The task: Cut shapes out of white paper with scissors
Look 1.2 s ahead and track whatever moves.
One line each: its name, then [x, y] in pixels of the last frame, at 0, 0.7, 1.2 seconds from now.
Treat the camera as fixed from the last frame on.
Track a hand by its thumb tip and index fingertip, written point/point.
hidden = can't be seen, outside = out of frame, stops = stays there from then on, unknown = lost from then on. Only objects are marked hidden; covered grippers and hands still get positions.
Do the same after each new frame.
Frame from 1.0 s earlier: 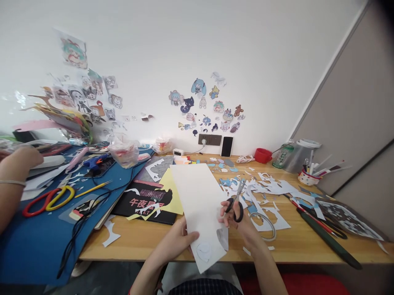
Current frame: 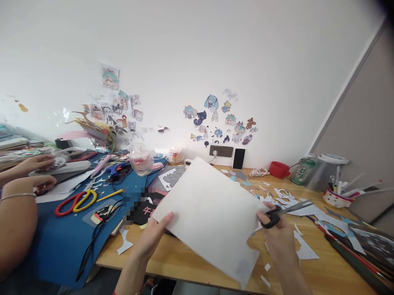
white paper sheet: [209, 217] [209, 192] [179, 186]
black-handled scissors with silver blades: [280, 213] [264, 150] [273, 231]
left hand: [175, 212]/[177, 201] [200, 224]/[204, 236] [187, 216]/[178, 232]
right hand: [258, 209]/[265, 201] [249, 156]/[256, 149] [273, 224]/[278, 232]

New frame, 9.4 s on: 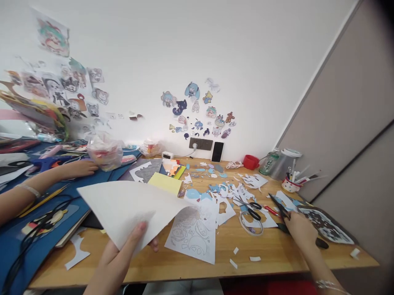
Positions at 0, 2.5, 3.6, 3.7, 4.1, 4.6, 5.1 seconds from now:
white paper sheet: [135, 209] [145, 208] [153, 212] [155, 212] [174, 233] [165, 230] [151, 223]
black-handled scissors with silver blades: [247, 206] [176, 266] [175, 281] [174, 283] [172, 290] [181, 289] outside
large all-black scissors: [282, 210] [283, 218] stops
left hand: [150, 222]/[153, 237] [149, 241]/[146, 253] [154, 248]/[151, 262] [153, 248]/[150, 260] [150, 234]/[158, 225] [143, 244]/[145, 228] [124, 246]/[115, 248]
right hand: [286, 215]/[287, 216] outside outside outside outside outside outside

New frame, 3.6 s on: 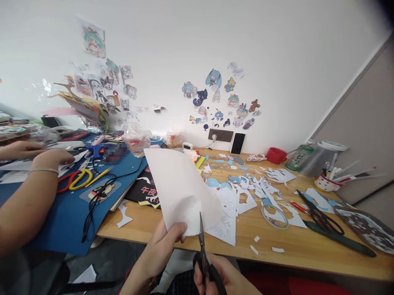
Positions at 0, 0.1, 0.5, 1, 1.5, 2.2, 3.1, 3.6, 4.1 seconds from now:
white paper sheet: [182, 193] [183, 193] [202, 211] [193, 208] [180, 201] [172, 197] [180, 201] [179, 201] [177, 202]
black-handled scissors with silver blades: [203, 250] [202, 251] [199, 257] [209, 257] [200, 262] [196, 262] [201, 265] [200, 268] [197, 270]
left hand: [184, 222]/[182, 232] [183, 222]/[181, 230] [182, 209]/[186, 204] [176, 216]/[176, 204] [161, 216]/[155, 216] [156, 216]/[148, 215] [165, 227]/[159, 213] unknown
right hand: [206, 294]/[198, 287] outside/[200, 288] outside/[196, 291] outside/[196, 293] outside outside outside outside outside

